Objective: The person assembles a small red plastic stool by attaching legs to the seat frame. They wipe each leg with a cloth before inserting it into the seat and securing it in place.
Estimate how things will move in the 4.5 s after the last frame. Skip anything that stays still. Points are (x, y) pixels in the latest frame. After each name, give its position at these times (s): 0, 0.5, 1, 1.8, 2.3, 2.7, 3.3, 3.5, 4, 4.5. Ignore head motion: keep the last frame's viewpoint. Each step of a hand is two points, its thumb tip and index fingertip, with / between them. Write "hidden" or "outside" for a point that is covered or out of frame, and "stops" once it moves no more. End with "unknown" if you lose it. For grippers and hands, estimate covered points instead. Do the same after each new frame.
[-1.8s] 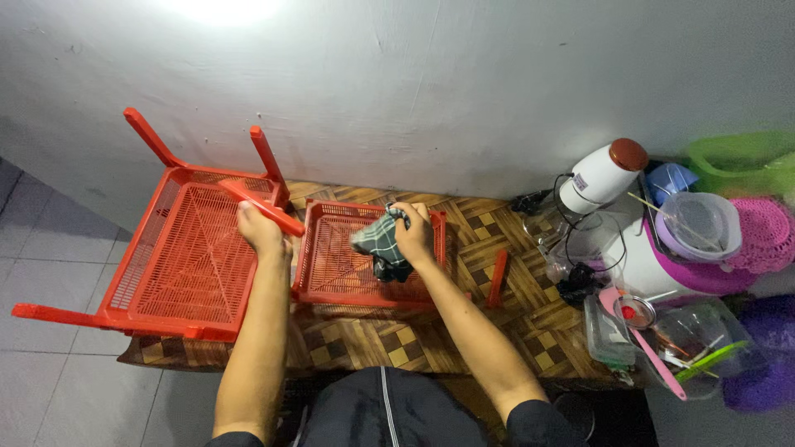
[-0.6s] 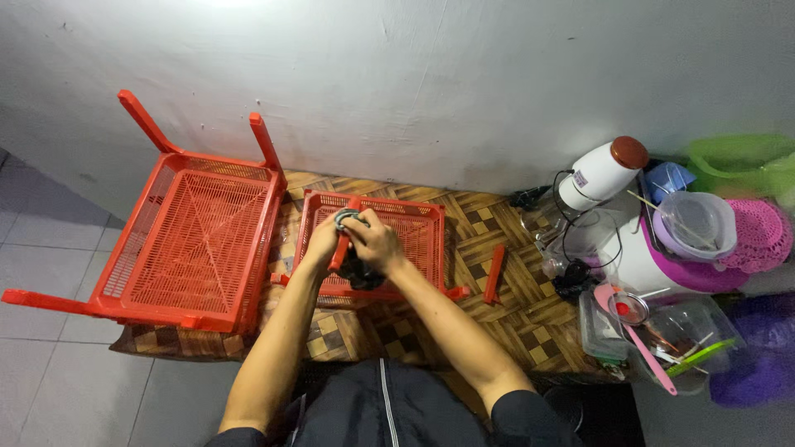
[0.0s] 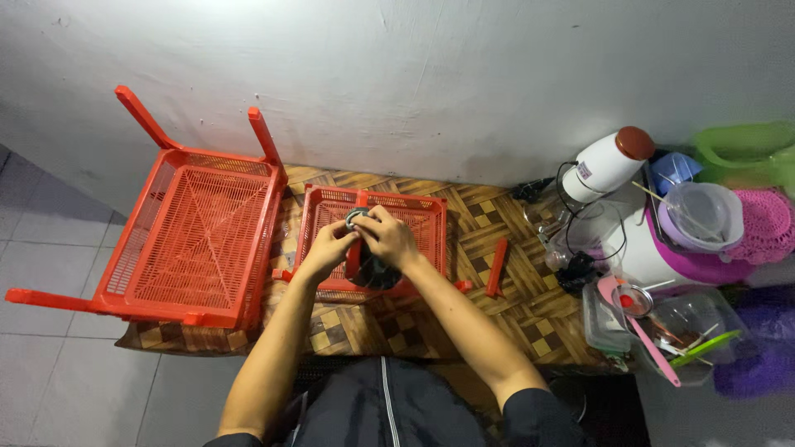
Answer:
red plastic leg: (356, 237) (350, 226) (363, 236) (360, 239) (368, 232) (374, 229) (366, 239) (370, 234) (368, 235) (362, 240)
dark green checked cloth: (369, 252) (380, 248) (395, 229) (373, 246) (372, 249) (392, 239) (379, 240) (387, 236) (377, 243) (383, 248)
left hand: (360, 231)/(366, 226) (346, 223)/(358, 224) (353, 232)/(365, 234) (358, 232)/(365, 224) (356, 238)/(367, 226) (354, 241)/(371, 225) (357, 236)/(369, 234) (358, 240)/(369, 231) (356, 232)/(367, 233) (352, 237)/(363, 229)
right hand: (358, 231)/(355, 221) (369, 229)/(368, 222) (398, 212)/(401, 207) (369, 233)/(368, 224) (364, 234)/(364, 227) (385, 205)/(387, 200) (368, 224)/(367, 220) (377, 208)/(380, 204) (367, 232)/(364, 226) (374, 210)/(371, 210)

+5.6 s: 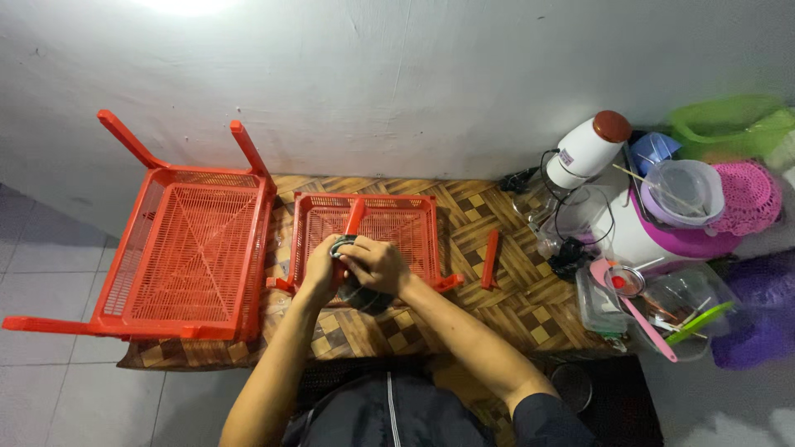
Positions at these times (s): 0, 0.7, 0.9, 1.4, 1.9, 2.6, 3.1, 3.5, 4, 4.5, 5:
red plastic leg: (350, 235) (345, 250) (343, 248) (329, 245) (329, 220) (342, 220) (343, 230) (342, 227) (347, 240) (340, 228) (346, 235)
dark green checked cloth: (361, 281) (370, 262) (363, 258) (396, 246) (350, 263) (356, 267) (378, 244) (360, 280) (382, 248) (351, 268) (368, 245)
left hand: (334, 235)/(346, 241) (336, 247)/(350, 241) (333, 248)/(349, 240) (319, 248)/(333, 236) (325, 238)/(332, 235) (330, 248)/(341, 247) (332, 255)/(341, 242) (331, 252)/(345, 243) (341, 261)/(349, 245) (333, 250)/(342, 239) (329, 261)/(340, 240)
right hand: (345, 256)/(341, 251) (358, 233)/(355, 226) (355, 237)/(353, 227) (394, 209)/(395, 201) (341, 245)/(332, 232) (347, 249)/(334, 232) (367, 224)/(359, 201) (354, 266)/(333, 240) (365, 237)/(365, 205) (346, 250)/(332, 236) (360, 240)/(344, 227)

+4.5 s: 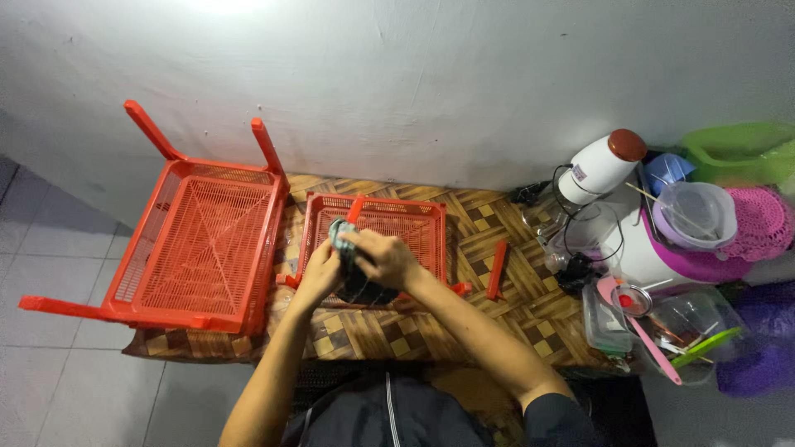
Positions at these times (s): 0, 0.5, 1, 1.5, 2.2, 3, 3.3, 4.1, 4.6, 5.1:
red plastic leg: (348, 228) (354, 236) (353, 232) (357, 238) (355, 232) (357, 230) (363, 241) (344, 236) (340, 237) (352, 233)
dark green checked cloth: (358, 268) (375, 247) (377, 254) (389, 239) (367, 258) (364, 269) (389, 241) (361, 278) (385, 243) (360, 275)
left hand: (341, 249)/(350, 239) (337, 260)/(348, 240) (337, 258)/(349, 243) (339, 265)/(351, 244) (341, 260)/(352, 250) (349, 256)/(357, 249) (351, 262)/(360, 247) (343, 251)/(336, 242) (335, 254)/(332, 236) (340, 253)/(339, 234)
right hand: (354, 250)/(341, 235) (368, 241)/(353, 227) (366, 239)/(355, 231) (391, 221)/(380, 209) (364, 246)/(349, 234) (364, 253)/(346, 243) (394, 229)/(380, 216) (351, 251)/(336, 238) (383, 225)/(375, 210) (365, 261)/(354, 246)

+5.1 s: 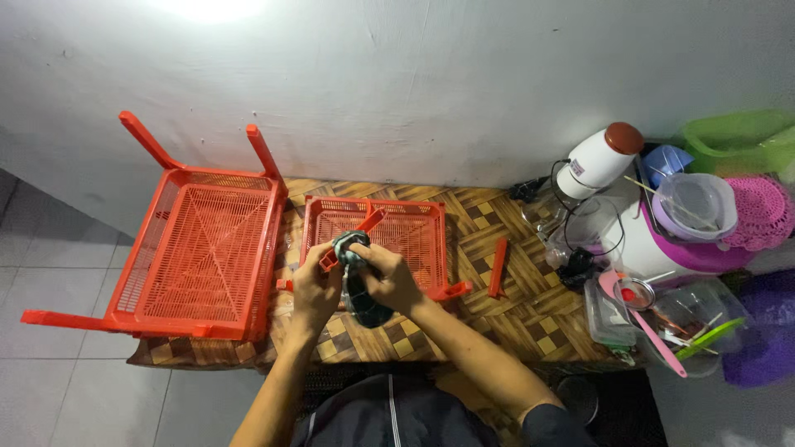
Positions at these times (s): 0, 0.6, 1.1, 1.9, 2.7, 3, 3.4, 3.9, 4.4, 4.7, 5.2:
dark green checked cloth: (361, 281) (396, 257) (364, 279) (369, 284) (384, 273) (380, 278) (401, 249) (375, 274) (395, 262) (369, 280) (396, 260)
right hand: (367, 267)/(355, 252) (404, 227)/(396, 213) (360, 261)/(349, 252) (366, 267)/(344, 251) (384, 250)/(366, 225) (375, 258)/(352, 235) (406, 218)/(399, 191) (374, 258)/(357, 236) (400, 242)/(391, 211) (369, 267)/(352, 237) (397, 237)/(386, 203)

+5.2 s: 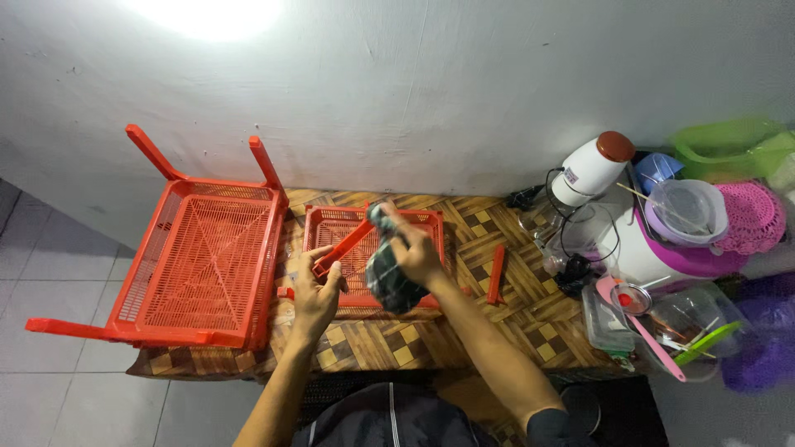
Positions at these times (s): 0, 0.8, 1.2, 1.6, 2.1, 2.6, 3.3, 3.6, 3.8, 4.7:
dark green checked cloth: (393, 263) (401, 255) (366, 277) (391, 259) (382, 269) (362, 286) (394, 267) (357, 298) (361, 291) (373, 275)
right hand: (394, 240)/(382, 207) (411, 228)/(411, 198) (368, 263)/(348, 238) (398, 230)/(396, 199) (385, 248)/(369, 220) (362, 270)/(340, 244) (415, 230)/(415, 202) (360, 280)/(337, 252) (361, 275)/(338, 251) (383, 257)/(372, 223)

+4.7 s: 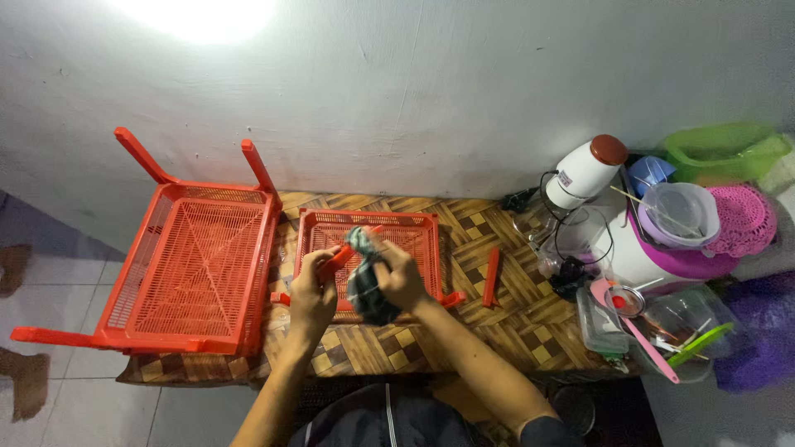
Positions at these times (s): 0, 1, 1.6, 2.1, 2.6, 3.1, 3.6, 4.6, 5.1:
dark green checked cloth: (369, 279) (363, 290) (388, 271) (374, 276) (356, 305) (387, 271) (358, 297) (381, 275) (396, 261)
right hand: (379, 261)/(368, 228) (364, 271)/(354, 243) (401, 244)/(396, 220) (372, 260)/(362, 236) (361, 273)/(350, 255) (393, 249)/(388, 229) (364, 277)/(355, 274) (386, 252)/(386, 227) (416, 241)/(414, 220)

